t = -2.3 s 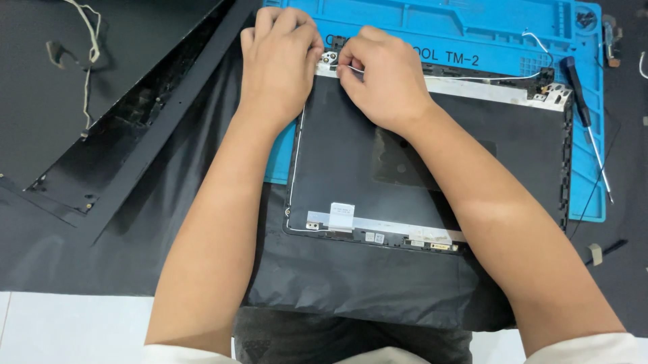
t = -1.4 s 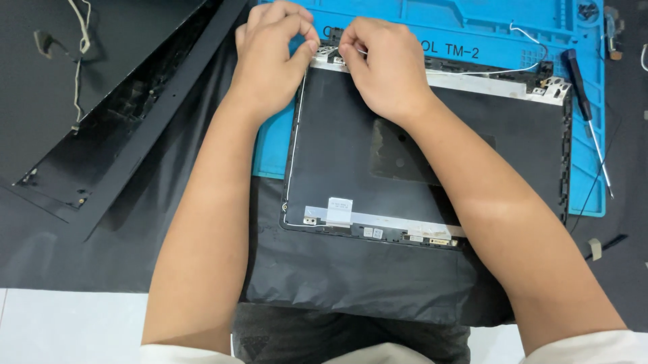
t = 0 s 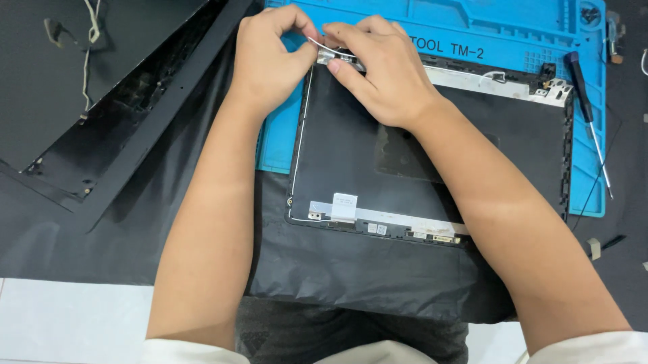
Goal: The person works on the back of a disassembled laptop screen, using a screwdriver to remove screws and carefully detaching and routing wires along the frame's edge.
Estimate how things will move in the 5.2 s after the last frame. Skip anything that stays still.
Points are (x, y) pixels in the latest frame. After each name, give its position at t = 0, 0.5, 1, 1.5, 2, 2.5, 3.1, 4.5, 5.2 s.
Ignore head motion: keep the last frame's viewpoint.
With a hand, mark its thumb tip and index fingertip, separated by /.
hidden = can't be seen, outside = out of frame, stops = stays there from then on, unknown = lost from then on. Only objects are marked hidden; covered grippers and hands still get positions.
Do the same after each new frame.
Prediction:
thin white antenna wire: (336, 52) (341, 52) (336, 20) (339, 25) (326, 22) (305, 39) (302, 102) (409, 110) (412, 109)
left hand: (313, 42)/(308, 34) (313, 46)/(308, 40) (303, 26)/(299, 22) (310, 26)/(300, 15) (298, 80)/(289, 68) (301, 99)/(295, 98) (293, 111)/(287, 100) (284, 130)/(288, 105) (289, 135)/(287, 106)
right hand: (334, 68)/(329, 30) (330, 74)/(327, 44) (306, 40)/(304, 27) (294, 62)/(308, 40) (305, 48)/(313, 32) (316, 29)/(324, 16) (312, 107)/(308, 100) (293, 168)/(298, 167) (291, 180)/(295, 174)

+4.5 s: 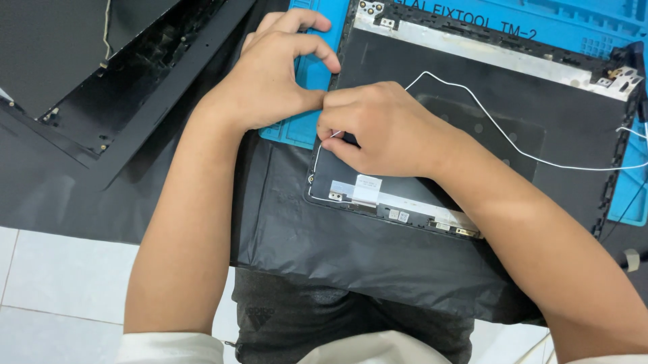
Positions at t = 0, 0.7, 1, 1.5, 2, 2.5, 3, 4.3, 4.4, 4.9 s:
thin white antenna wire: (466, 88) (468, 88) (466, 88) (469, 86) (471, 86) (473, 86) (471, 90) (481, 85) stops
left hand: (322, 103)/(329, 77) (327, 109)/(328, 78) (325, 110)/(329, 78) (327, 112)/(330, 79) (327, 113)/(332, 79) (329, 113)/(334, 80) (330, 115)/(334, 81) (332, 115)/(350, 63) (331, 114)/(349, 63) (343, 107)/(356, 59)
right hand: (331, 143)/(336, 142) (327, 155)/(333, 149) (328, 160)/(333, 155) (325, 177)/(330, 173) (317, 181)/(324, 177) (319, 181)/(326, 178) (318, 191)/(318, 190) (439, 98)/(444, 65) (478, 76)/(488, 46) (647, 117)/outside

